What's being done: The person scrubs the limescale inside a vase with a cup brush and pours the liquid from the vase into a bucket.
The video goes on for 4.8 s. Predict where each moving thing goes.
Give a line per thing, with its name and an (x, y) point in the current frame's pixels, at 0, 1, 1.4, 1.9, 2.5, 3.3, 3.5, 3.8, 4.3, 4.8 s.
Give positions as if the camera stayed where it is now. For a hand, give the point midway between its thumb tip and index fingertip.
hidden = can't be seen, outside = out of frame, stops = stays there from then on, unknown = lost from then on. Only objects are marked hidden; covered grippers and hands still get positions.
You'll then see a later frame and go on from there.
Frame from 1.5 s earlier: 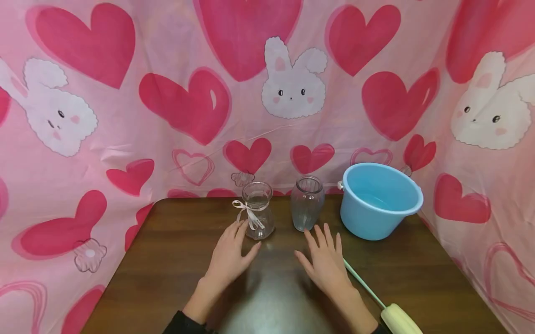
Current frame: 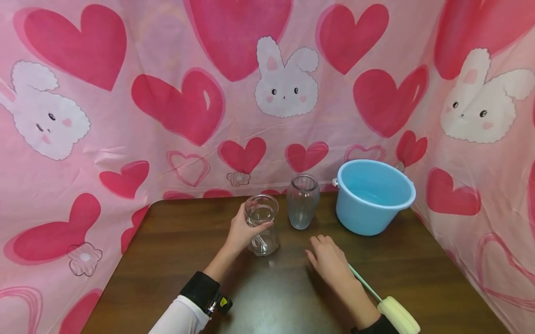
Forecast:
clear glass vase with white ribbon: (262, 225) (271, 253) (276, 265) (277, 269) stops
sponge cup brush with green handle: (380, 300) (380, 300) (380, 300) (380, 300) (380, 300) (334, 256) (342, 262) (354, 273) (330, 229) (309, 198)
left hand: (260, 213) (270, 242) (277, 255) (278, 260) (256, 257) (218, 239) stops
right hand: (306, 251) (313, 251) (314, 254) (315, 255) (322, 252) (337, 263) unknown

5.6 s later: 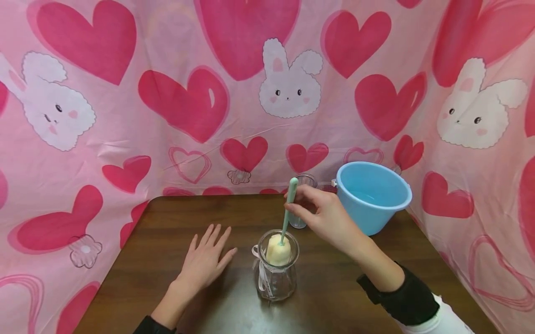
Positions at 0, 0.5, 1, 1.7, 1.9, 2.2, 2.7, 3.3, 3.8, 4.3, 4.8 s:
sponge cup brush with green handle: (285, 225) (283, 244) (285, 253) stops
left hand: (228, 242) (228, 242) (229, 243) (228, 241) (227, 241) (229, 241) (231, 244) (237, 245) (264, 253) (279, 255) (282, 258)
right hand: (281, 208) (279, 230) (282, 237) (292, 238) (301, 231) (313, 231) (322, 236) (322, 240) (322, 236) (317, 229) (297, 216)

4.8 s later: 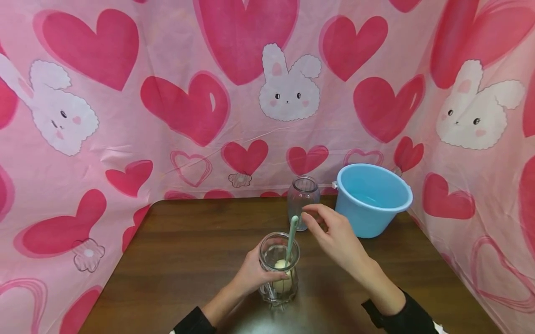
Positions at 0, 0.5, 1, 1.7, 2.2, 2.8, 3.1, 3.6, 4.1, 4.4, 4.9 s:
sponge cup brush with green handle: (288, 256) (287, 256) (284, 261) (285, 245) (284, 250) (279, 255) (288, 237) (283, 243) (277, 251) (286, 237) (280, 246)
right hand: (297, 218) (280, 236) (276, 242) (281, 230) (282, 235) (278, 237) (286, 219) (280, 226) (273, 232) (283, 219) (275, 229)

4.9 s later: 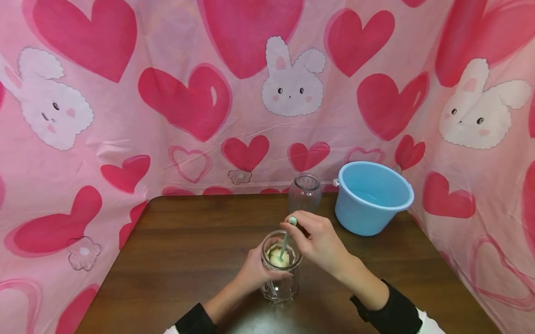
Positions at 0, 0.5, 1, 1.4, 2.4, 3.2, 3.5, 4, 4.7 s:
sponge cup brush with green handle: (284, 246) (288, 243) (292, 239) (290, 248) (295, 239) (296, 238) (290, 248) (293, 232) (291, 235)
right hand: (280, 229) (285, 227) (291, 223) (287, 229) (294, 218) (295, 217) (287, 230) (293, 210) (290, 214)

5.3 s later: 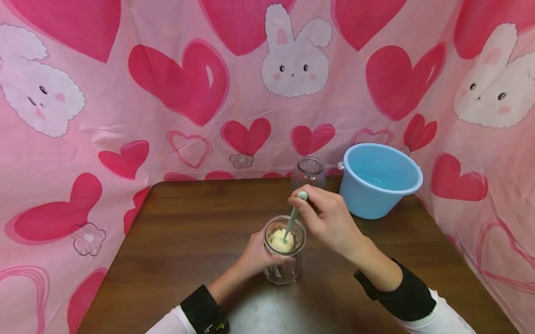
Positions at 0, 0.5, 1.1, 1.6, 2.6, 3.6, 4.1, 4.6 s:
sponge cup brush with green handle: (290, 225) (279, 241) (279, 239) (283, 230) (286, 227) (293, 227) (293, 222) (292, 228)
right hand: (285, 210) (270, 227) (270, 227) (274, 217) (278, 209) (288, 209) (285, 204) (284, 209)

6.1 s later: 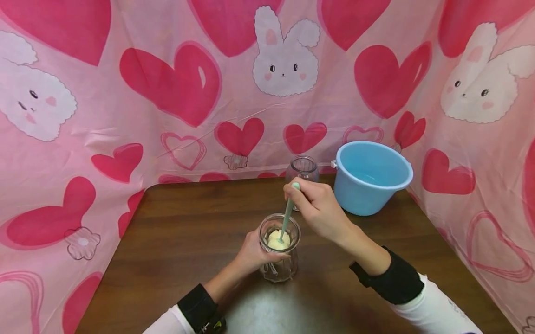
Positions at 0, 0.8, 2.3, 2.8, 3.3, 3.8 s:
sponge cup brush with green handle: (286, 220) (287, 219) (279, 224) (282, 221) (278, 226) (280, 231)
right hand: (282, 200) (287, 198) (274, 207) (277, 204) (270, 211) (269, 217)

